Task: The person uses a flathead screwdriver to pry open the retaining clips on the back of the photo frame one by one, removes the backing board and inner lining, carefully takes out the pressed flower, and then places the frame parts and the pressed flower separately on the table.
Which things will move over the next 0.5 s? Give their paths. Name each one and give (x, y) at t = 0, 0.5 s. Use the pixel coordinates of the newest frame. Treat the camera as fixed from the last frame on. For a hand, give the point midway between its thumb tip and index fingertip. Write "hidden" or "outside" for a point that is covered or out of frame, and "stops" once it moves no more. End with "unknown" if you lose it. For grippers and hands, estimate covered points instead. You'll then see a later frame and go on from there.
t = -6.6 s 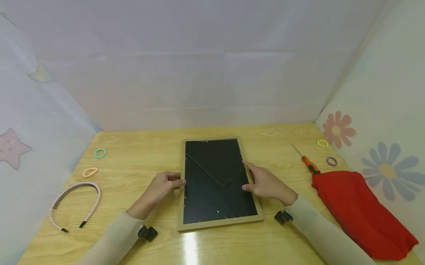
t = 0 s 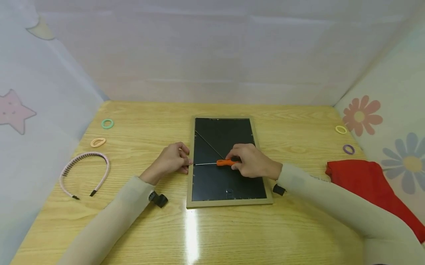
orange-handled flathead screwdriver: (220, 163) (213, 154)
right hand: (223, 163) (213, 151)

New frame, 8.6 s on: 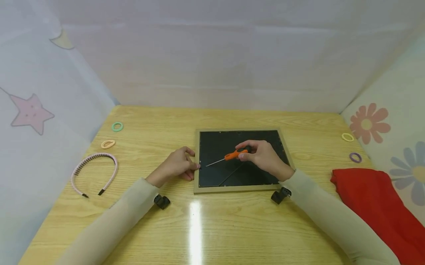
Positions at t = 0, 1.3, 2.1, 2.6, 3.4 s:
orange-handled flathead screwdriver: (228, 157) (223, 161) (194, 150) (192, 151) (225, 131)
left hand: (193, 162) (191, 162) (191, 162) (192, 161) (191, 144)
right hand: (232, 153) (227, 159) (186, 151) (184, 151) (227, 125)

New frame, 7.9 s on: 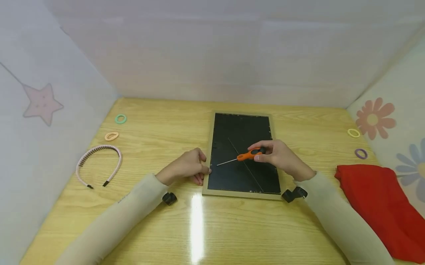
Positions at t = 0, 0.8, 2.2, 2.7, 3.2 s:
orange-handled flathead screwdriver: (241, 158) (238, 162) (232, 157) (216, 152) (202, 152)
left hand: (203, 166) (204, 158) (203, 156) (203, 157) (203, 153)
right hand: (247, 154) (243, 160) (235, 152) (208, 145) (189, 152)

